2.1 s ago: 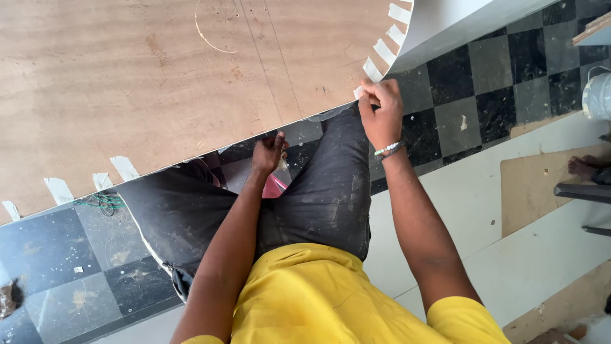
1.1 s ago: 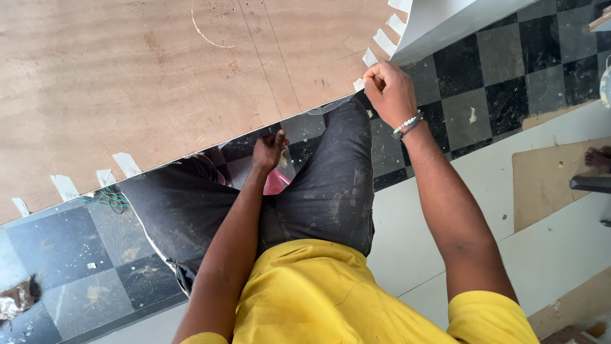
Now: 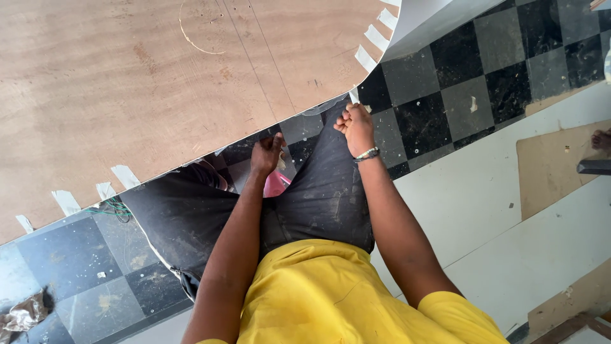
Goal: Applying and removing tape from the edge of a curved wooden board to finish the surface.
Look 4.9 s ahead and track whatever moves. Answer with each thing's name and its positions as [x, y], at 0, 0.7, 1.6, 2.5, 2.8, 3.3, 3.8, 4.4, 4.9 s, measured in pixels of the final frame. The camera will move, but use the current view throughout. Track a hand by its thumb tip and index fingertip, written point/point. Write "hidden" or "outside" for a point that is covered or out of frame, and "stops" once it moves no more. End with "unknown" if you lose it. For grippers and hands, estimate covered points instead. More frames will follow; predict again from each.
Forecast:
strip of masking tape: [354, 96] [342, 96] hidden hidden hidden hidden hidden hidden hidden
strip of masking tape: [366, 58] [366, 58] [366, 58] [362, 58] [364, 59] [393, 73] [374, 75] hidden hidden
right hand: [353, 103]/[349, 109] [344, 88]/[343, 97] [341, 110]/[346, 113] [369, 53]/[367, 53] [368, 60]/[367, 53] [403, 74]/[399, 74] [377, 70]/[376, 77] [355, 78]/[352, 82] [338, 74]/[336, 69]

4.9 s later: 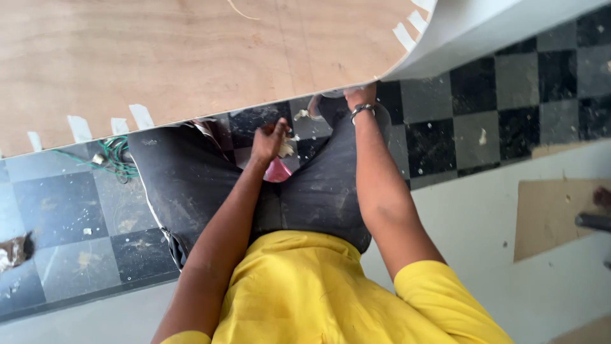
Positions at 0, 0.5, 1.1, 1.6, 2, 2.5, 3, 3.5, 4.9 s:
crumpled wad of masking tape: [285, 144] [271, 134] [263, 130] [270, 139] [272, 140] [268, 142] [230, 156] [234, 159] [202, 152]
strip of masking tape: [141, 117] [141, 117] [141, 117] [141, 117] [141, 117] [141, 122] [157, 113] [149, 113] [164, 119]
left hand: [284, 120]/[287, 132] [265, 119]/[265, 121] [243, 116]/[248, 114] [169, 142]/[135, 125] [169, 138]/[132, 113] [169, 132]/[133, 112] [149, 105]/[148, 104] [148, 106]/[140, 111] [171, 122]/[182, 137]
right hand: [356, 76]/[356, 70] [275, 139]/[275, 133] [254, 138]/[244, 121] [266, 118]/[261, 132] [261, 132]/[264, 133] [257, 136]/[260, 137] [218, 147]/[223, 148] [224, 150]/[226, 153] [192, 134]/[192, 142]

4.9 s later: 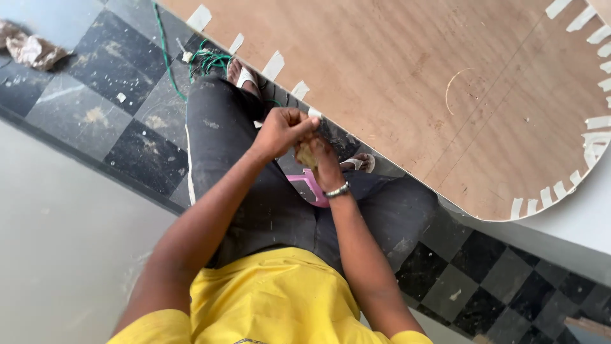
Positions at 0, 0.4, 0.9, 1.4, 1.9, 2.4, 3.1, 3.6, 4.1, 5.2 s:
crumpled wad of masking tape: [306, 154] [314, 154] [313, 143] [319, 138] [317, 157] [315, 155] [309, 158] [308, 160] [307, 158] [308, 116]
strip of masking tape: [314, 115] [321, 99] hidden hidden hidden hidden hidden hidden hidden hidden
left hand: [315, 120]/[307, 133] [320, 121]/[329, 127] [315, 125]/[315, 123] [307, 138]/[300, 134] [315, 144]/[307, 133] [297, 106]/[297, 72] [305, 92]/[299, 88] [308, 84]/[297, 77] [311, 86]/[305, 83] [274, 99]/[274, 96]
right hand: [317, 139]/[303, 138] [321, 141]/[311, 133] [318, 131]/[309, 131] [310, 136]/[311, 133] [315, 143]/[316, 134] [310, 149]/[303, 136] [305, 153]/[299, 139] [304, 157]/[298, 143] [302, 156]/[295, 143] [298, 107]/[301, 100]

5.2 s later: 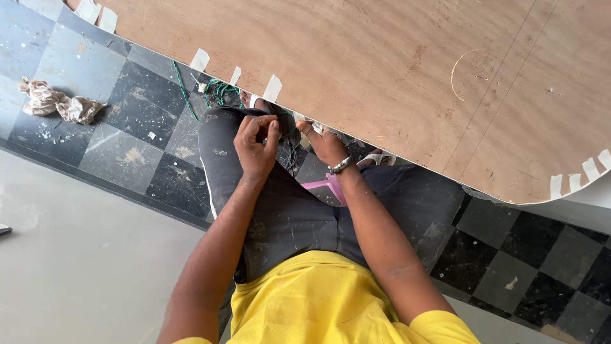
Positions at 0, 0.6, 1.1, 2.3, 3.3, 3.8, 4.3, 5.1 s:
crumpled wad of masking tape: [310, 131] [311, 130] [313, 128] [328, 154] [323, 157] [322, 157] [321, 150] [325, 148]
strip of masking tape: [273, 88] [273, 88] [273, 88] [273, 88] [283, 93] [272, 97] [262, 101] [271, 105]
left hand: [274, 121]/[273, 118] [296, 114]/[294, 115] [297, 113]/[293, 115] [272, 120]/[272, 125] [281, 84]/[276, 79] [280, 74]/[271, 74] [255, 115]/[262, 119] [281, 106]/[281, 111]
right hand: [299, 124]/[303, 116] [299, 120]/[308, 111] [301, 119]/[312, 116] [322, 149]/[320, 151] [318, 155]/[317, 150] [317, 153]/[316, 149] [316, 149]/[315, 143] [323, 144]/[320, 134]

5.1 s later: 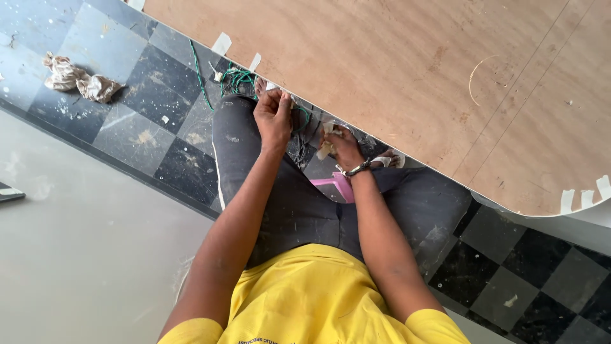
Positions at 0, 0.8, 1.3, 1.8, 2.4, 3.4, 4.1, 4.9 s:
crumpled wad of masking tape: [328, 140] [336, 142] [335, 147] [339, 158] [367, 158] [330, 152] [324, 177] [382, 193]
strip of masking tape: [277, 89] [307, 119] [325, 136] hidden hidden hidden hidden hidden
left hand: [286, 93]/[287, 98] [301, 117]/[300, 118] [319, 142]/[309, 126] [333, 160]/[326, 128] [348, 128]/[353, 131] [320, 150]/[317, 152] [322, 191]/[314, 178] [389, 202]/[400, 189]
right hand: [326, 135]/[324, 125] [335, 138]/[337, 115] [329, 145]/[329, 120] [338, 149]/[339, 147] [369, 152]/[366, 138] [332, 145]/[326, 135] [325, 172]/[313, 162] [385, 185]/[378, 179]

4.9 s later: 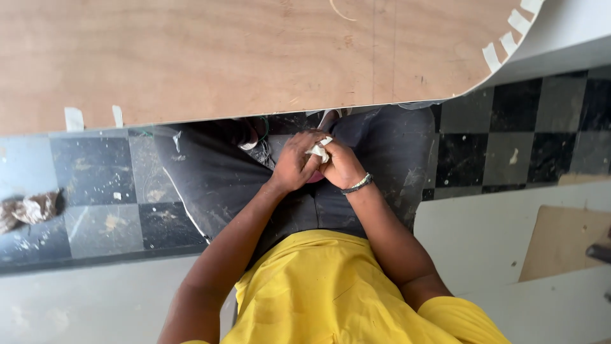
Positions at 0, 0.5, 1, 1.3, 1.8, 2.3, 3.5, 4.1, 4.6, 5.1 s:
crumpled wad of masking tape: [320, 149] [317, 149] [307, 142] [301, 141] [302, 139] [310, 131] [285, 138] [298, 148] [315, 150] outside
left hand: [322, 156]/[327, 138] [315, 156]/[324, 138] [303, 149]/[307, 126] [296, 144]/[298, 125] [304, 142]/[293, 123] [292, 125]/[295, 117] [295, 135]/[299, 126] [301, 140]/[303, 142] [332, 155]/[327, 145] outside
right hand: [324, 138]/[316, 136] [321, 144]/[311, 130] [313, 141]/[307, 119] [305, 134]/[296, 119] [300, 142]/[291, 117] [317, 125]/[315, 115] [290, 145]/[290, 123] [478, 72]/[485, 53] [466, 59]/[470, 58] [497, 65]/[503, 59]

